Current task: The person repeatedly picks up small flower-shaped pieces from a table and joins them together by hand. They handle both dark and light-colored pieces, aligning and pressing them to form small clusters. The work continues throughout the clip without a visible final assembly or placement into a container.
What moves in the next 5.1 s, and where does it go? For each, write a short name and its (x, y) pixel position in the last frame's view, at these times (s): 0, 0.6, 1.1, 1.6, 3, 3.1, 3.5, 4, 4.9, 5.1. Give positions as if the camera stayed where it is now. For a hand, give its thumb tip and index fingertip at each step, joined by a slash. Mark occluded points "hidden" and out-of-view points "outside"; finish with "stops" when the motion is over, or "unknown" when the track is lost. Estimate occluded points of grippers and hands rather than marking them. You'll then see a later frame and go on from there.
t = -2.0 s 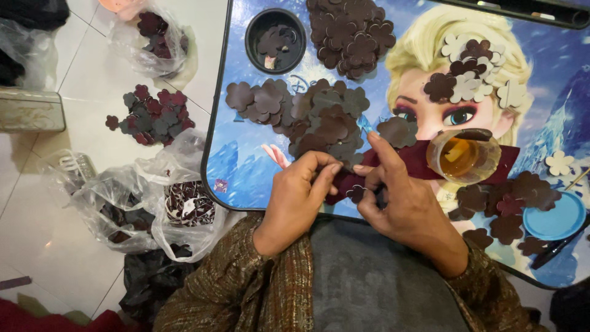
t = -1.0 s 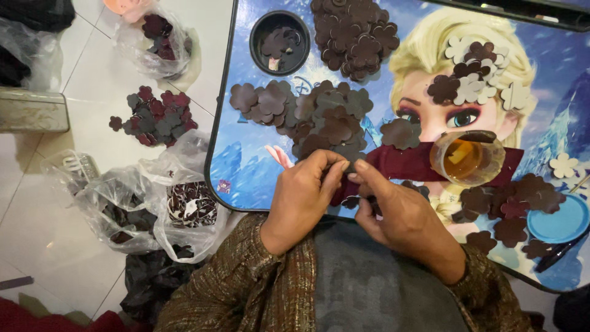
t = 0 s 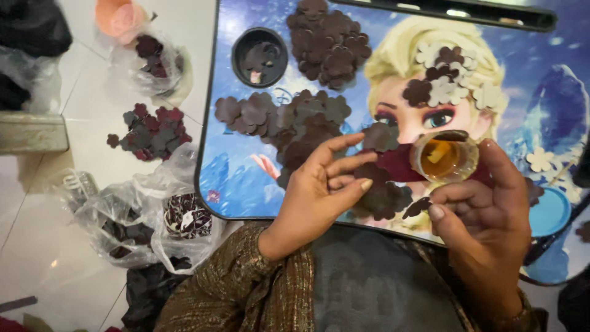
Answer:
brown flower cutout with white edge: (418, 207) (404, 213) (391, 212) (391, 209) (398, 204) stops
dark gray-brown flower cutout: (369, 176) (389, 203) (389, 208) hidden hidden hidden hidden hidden hidden hidden
left hand: (364, 185)/(359, 139) (374, 185)/(383, 149) (374, 184)/(384, 151) (383, 209)/(376, 148) (389, 218)/(370, 138) (388, 217)/(369, 139) (386, 202)/(365, 131) (387, 198)/(368, 130) (375, 187)/(359, 131) (388, 203)/(367, 133)
right hand: (435, 210)/(487, 146) (426, 217)/(473, 144) (409, 216)/(449, 145) (403, 215)/(443, 144) (413, 207)/(454, 146) (415, 207)/(456, 146) (413, 209)/(455, 149) (408, 210)/(449, 149) (415, 210)/(456, 147) (411, 211)/(458, 146)

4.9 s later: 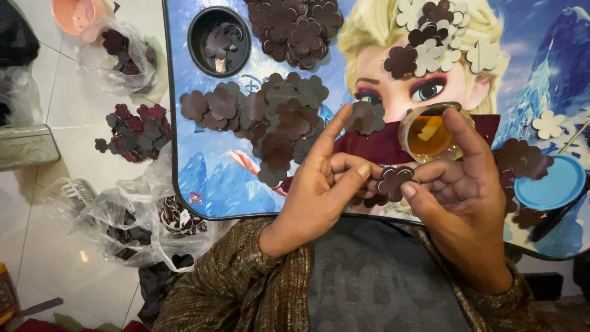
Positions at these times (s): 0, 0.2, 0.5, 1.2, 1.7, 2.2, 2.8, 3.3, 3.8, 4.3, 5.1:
brown flower cutout with white edge: (395, 183) (393, 182) (385, 178) (388, 181) (317, 85) (316, 61) stops
brown flower cutout with white back: (549, 124) (549, 124) (549, 124) (549, 124) (549, 124) (549, 124) (466, 176) (369, 160) (362, 147) (382, 157) (390, 170)
left hand: (365, 169)/(345, 110) (379, 186)/(353, 111) (376, 176)/(347, 103) (389, 191)/(373, 113) (318, 85)/(270, 9) (328, 129)/(323, 90) (409, 215)/(414, 168) (361, 158)/(365, 148) (349, 146)/(354, 122) (363, 155)/(369, 116) (373, 166)/(376, 118)
right hand: (410, 190)/(453, 116) (407, 191)/(454, 114) (435, 178)/(502, 106) (395, 200)/(458, 115) (533, 138)/outside (569, 124)/outside (482, 179)/outside (407, 158)/(435, 132) (410, 168)/(442, 145) (420, 211)/(427, 188) (408, 183)/(392, 169)

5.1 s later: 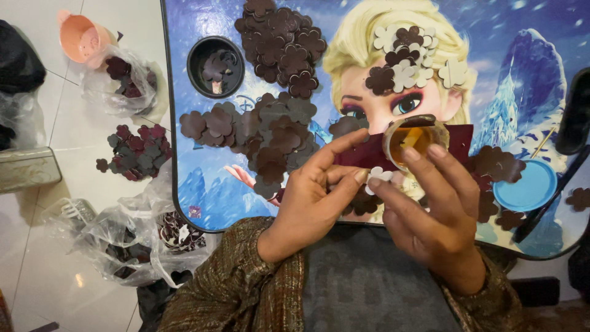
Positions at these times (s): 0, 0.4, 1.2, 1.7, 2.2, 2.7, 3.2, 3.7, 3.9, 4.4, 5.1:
brown flower cutout with white back: (378, 180) (376, 185) (401, 189) (360, 195) (338, 188) (354, 198) (381, 207) (405, 197) (398, 204) (389, 204) (384, 197)
dark gray-brown flower cutout: hidden hidden hidden hidden hidden hidden (345, 168) (384, 190) (382, 201) (382, 202) hidden
left hand: (361, 177)/(362, 133) (360, 180)/(360, 135) (301, 162)/(298, 154) (293, 144)/(284, 124) (287, 142)/(282, 128) (324, 170)/(322, 155) (340, 179)/(341, 153) (365, 187)/(370, 137) (371, 193)/(373, 140) (370, 193)/(372, 141) (374, 198)/(358, 135)
right hand: (395, 192)/(378, 179) (403, 184)/(412, 170) (411, 194)/(428, 179) (369, 198)/(376, 157) (350, 186)/(346, 138) (369, 196)/(372, 149) (402, 213)/(432, 150) (428, 198)/(469, 138) (419, 207)/(450, 137) (409, 206)/(438, 137) (402, 200)/(436, 138)

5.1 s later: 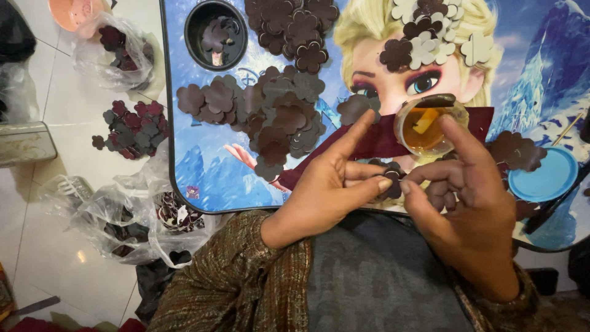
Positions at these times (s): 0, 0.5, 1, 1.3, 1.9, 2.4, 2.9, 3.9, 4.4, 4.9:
brown flower cutout with white back: (392, 183) (393, 179) (402, 174) (409, 167) (404, 173) (402, 173) (401, 171) (402, 168) (399, 166) (392, 166)
left hand: (381, 183)/(367, 116) (379, 180)/(363, 110) (381, 183)/(357, 107) (382, 177)/(355, 101) (387, 178)/(361, 103) (387, 177)/(361, 103) (386, 174)/(367, 106) (386, 170)/(351, 92) (381, 162)/(355, 95) (378, 158)/(359, 100)
right hand: (411, 186)/(452, 120) (409, 191)/(451, 120) (420, 180)/(463, 114) (427, 176)/(472, 112) (421, 178)/(462, 113) (420, 177)/(460, 112) (416, 177)/(473, 130) (415, 176)/(469, 111) (419, 174)/(471, 112) (401, 170)/(449, 134)

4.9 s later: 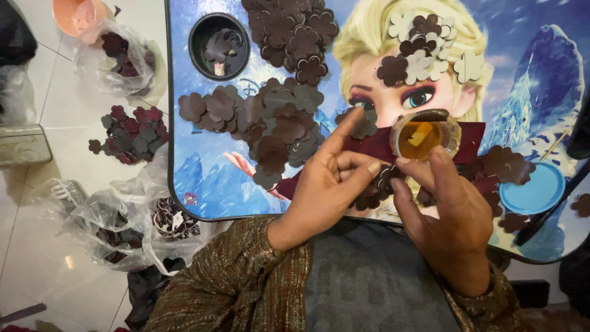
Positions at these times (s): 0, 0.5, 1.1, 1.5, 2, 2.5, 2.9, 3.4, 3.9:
brown flower cutout with white back: (387, 177) (387, 180) (433, 196) (398, 187) (393, 181) (390, 181) (387, 181) (383, 179) (382, 181)
dark gray-brown flower cutout: hidden hidden (385, 167) (387, 179) hidden hidden hidden hidden hidden
left hand: (374, 169)/(356, 111) (375, 170)/(356, 112) (364, 158)/(342, 104) (372, 171)/(360, 115) (371, 172)/(363, 119) (376, 185)/(356, 117) (376, 184)/(352, 111) (370, 178)/(345, 110) (370, 180)/(350, 116)
right hand: (397, 181)/(442, 147) (396, 185)/(430, 147) (452, 205)/(556, 149) (419, 190)/(479, 125) (416, 182)/(483, 121) (410, 180)/(478, 118) (407, 181)/(472, 121) (419, 182)/(483, 124) (394, 187)/(446, 124)

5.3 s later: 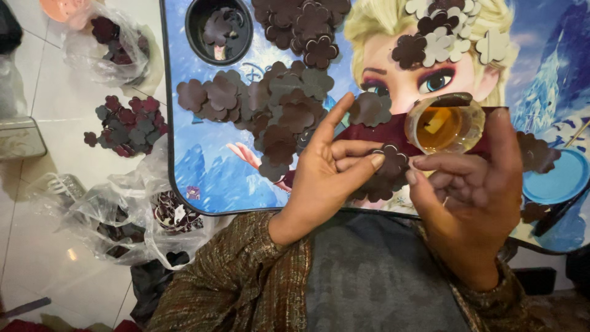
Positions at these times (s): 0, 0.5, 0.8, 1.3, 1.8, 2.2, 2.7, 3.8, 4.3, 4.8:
brown flower cutout with white back: (391, 162) (389, 167) (388, 169) (428, 170) (397, 176) (395, 183) (399, 176) (392, 175) (390, 173) (402, 171)
dark gray-brown flower cutout: hidden hidden hidden (385, 159) (390, 169) (392, 173) hidden hidden hidden hidden
left hand: (374, 160)/(348, 98) (373, 164)/(351, 103) (373, 160)/(355, 103) (365, 152)/(345, 99) (375, 165)/(362, 107) (377, 170)/(364, 112) (384, 181)/(363, 110) (380, 176)/(358, 107) (378, 174)/(356, 105) (371, 166)/(351, 106)
right hand: (412, 174)/(504, 119) (403, 174)/(455, 123) (397, 174)/(441, 127) (447, 173)/(541, 123) (418, 178)/(485, 115) (414, 185)/(474, 106) (413, 177)/(478, 107) (404, 185)/(470, 115) (403, 177)/(472, 111) (419, 173)/(481, 112)

